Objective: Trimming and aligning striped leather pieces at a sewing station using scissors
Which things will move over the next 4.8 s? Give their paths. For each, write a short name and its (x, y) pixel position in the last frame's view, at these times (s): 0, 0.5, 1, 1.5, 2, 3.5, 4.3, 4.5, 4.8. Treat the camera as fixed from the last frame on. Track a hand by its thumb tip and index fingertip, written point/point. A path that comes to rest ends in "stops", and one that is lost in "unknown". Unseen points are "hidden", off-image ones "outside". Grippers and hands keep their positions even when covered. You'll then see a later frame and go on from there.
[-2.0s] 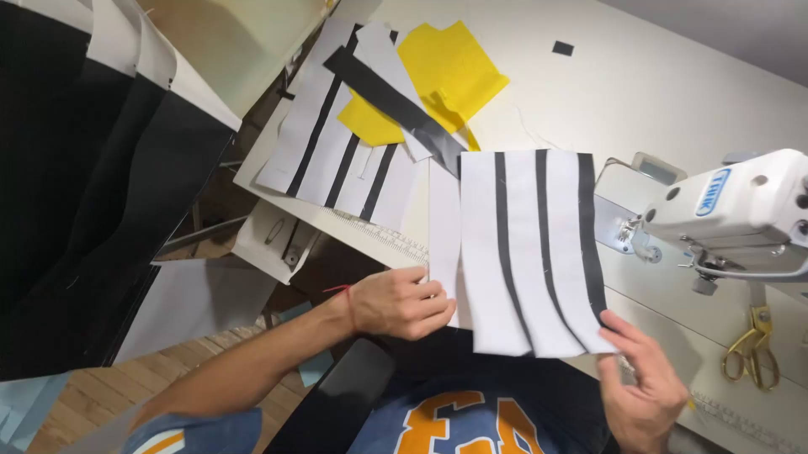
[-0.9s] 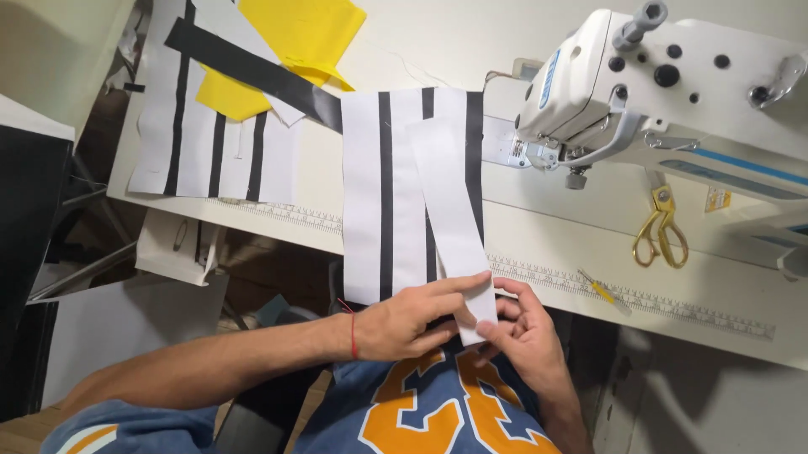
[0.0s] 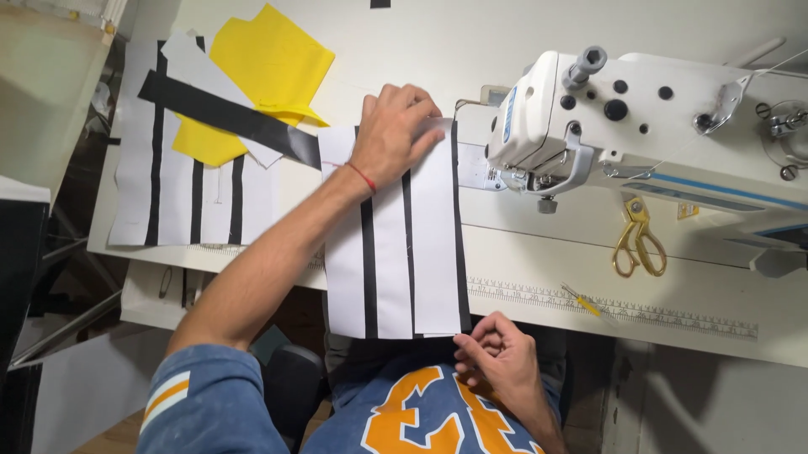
white panel with black stripes: (393, 233) (390, 242) (397, 244) (392, 246) (391, 244) (415, 270) (414, 265) stops
wide white strip: (434, 227) (445, 237) (442, 240) (438, 246) (437, 246) (458, 277) (457, 273) stops
left hand: (445, 133)/(434, 120) (449, 126)/(447, 123) (442, 140)/(453, 122) (457, 150)/(453, 135) (456, 148)/(453, 139) (486, 171)/(462, 175) (471, 160)/(460, 150) (485, 170)/(468, 166) (460, 143)/(456, 155)
right hand: (456, 338)/(470, 344) (446, 330)/(460, 343) (438, 339)/(448, 343) (438, 343)/(459, 362) (439, 346)/(439, 353) (453, 387)/(466, 400) stops

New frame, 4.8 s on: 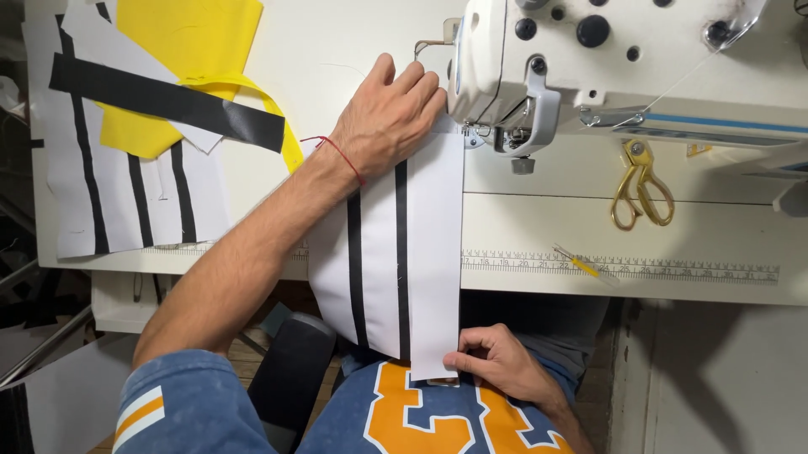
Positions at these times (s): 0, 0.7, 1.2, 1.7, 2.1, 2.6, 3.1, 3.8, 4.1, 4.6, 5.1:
wide white strip: (434, 242) (435, 240) (439, 243) (438, 235) (438, 236) (440, 225) (437, 229) (431, 231) stops
yellow seam ripper: (582, 265) (582, 265) (582, 265) (582, 265) (582, 265) (582, 265) (582, 265) (582, 265) (582, 265) (568, 263) (730, 216)
left hand: (420, 94)/(418, 109) (444, 131)/(440, 119) (459, 230)/(456, 159) (456, 224)/(455, 151) (456, 222)/(455, 149) (455, 227)/(452, 151) (453, 218)/(458, 150) (447, 224)/(447, 153) stops
right hand: (443, 359)/(458, 371) (444, 359)/(450, 370) (444, 360)/(458, 370) (447, 348)/(467, 364) (447, 348)/(467, 365) (462, 347)/(461, 333) (518, 125)/(521, 131) (739, 222)/(762, 184) (723, 219)/(723, 189) (579, 270)/(600, 242) (740, 223)/(749, 214)

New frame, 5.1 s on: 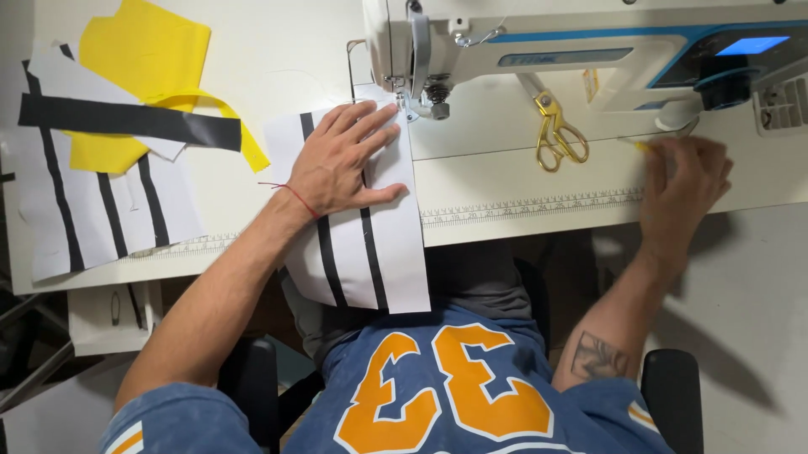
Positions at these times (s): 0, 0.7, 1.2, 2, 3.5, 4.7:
white panel with black stripes: (350, 212) (352, 218) (354, 213) (350, 216) (350, 196) (352, 192)
wide white strip: (394, 202) (396, 200) (399, 201) (397, 204) (395, 186) (394, 177)
yellow seam ripper: (641, 146) (659, 127) stops
left hand: (407, 192)/(396, 130) (409, 194)/(403, 132) (403, 199)/(399, 136) (401, 182)/(399, 143) (401, 103)/(389, 86) (381, 75)/(378, 80)
right hand: (652, 152)/(657, 145) (449, 265)/(446, 259) (423, 275)/(432, 262) (424, 277)/(425, 252) (404, 239)/(422, 231) (410, 232)/(409, 186)

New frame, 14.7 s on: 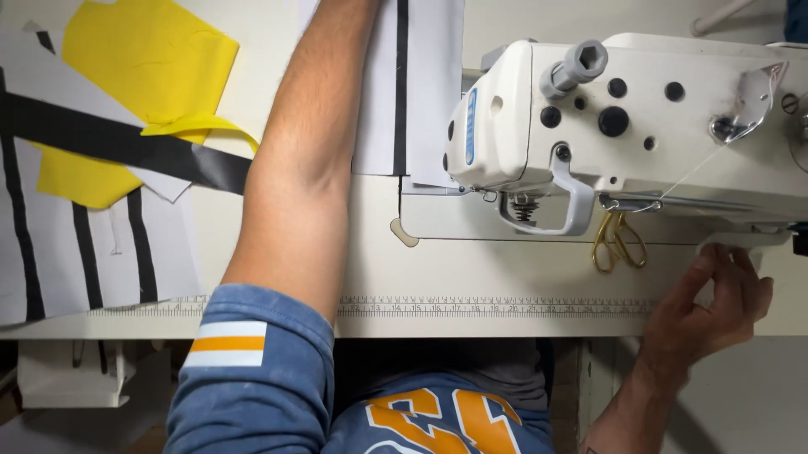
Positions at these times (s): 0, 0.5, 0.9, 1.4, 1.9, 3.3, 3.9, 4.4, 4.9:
white panel with black stripes: hidden hidden hidden (286, 140) (218, 258) (331, 308) (422, 327) (410, 317) (392, 314)
wide white strip: hidden hidden hidden (355, 91) (212, 189) (402, 261) (499, 319) (488, 319) (467, 323)
gold-handled scissors: (615, 231) (613, 220) (615, 223) (597, 266) (411, 283) (613, 245) stops
right hand: (714, 258)/(701, 252) (609, 262)/(625, 246) (627, 258)/(638, 229) (596, 314)/(610, 274) (436, 307)/(389, 302) (609, 299)/(629, 262) (492, 345)/(494, 346) (501, 326)/(549, 292) (437, 283)/(467, 202)

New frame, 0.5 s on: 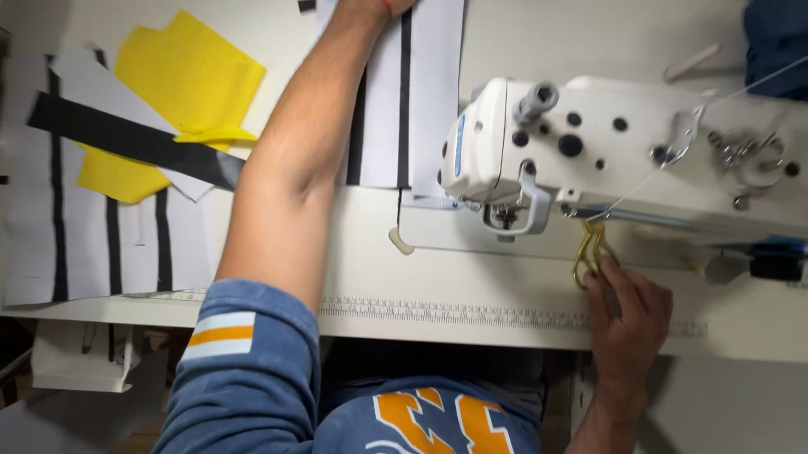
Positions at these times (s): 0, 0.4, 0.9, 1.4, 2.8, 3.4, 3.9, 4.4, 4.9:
white panel with black stripes: hidden hidden (299, 147) (228, 252) (329, 301) (412, 328) (401, 319) (385, 314) (384, 308)
wide white strip: hidden hidden (361, 108) (228, 189) (396, 261) (485, 323) (475, 323) (454, 325) (457, 324)
gold-handled scissors: (593, 237) (596, 241) (580, 281) (404, 286) (594, 261) stops
right hand: (590, 275)/(604, 261) (606, 273)/(616, 246) (578, 325)/(591, 288) (425, 305)/(383, 303) (589, 310)/(608, 277) (478, 350)/(480, 352) (486, 329)/(530, 297) (428, 285)/(458, 213) (430, 286)/(449, 226)

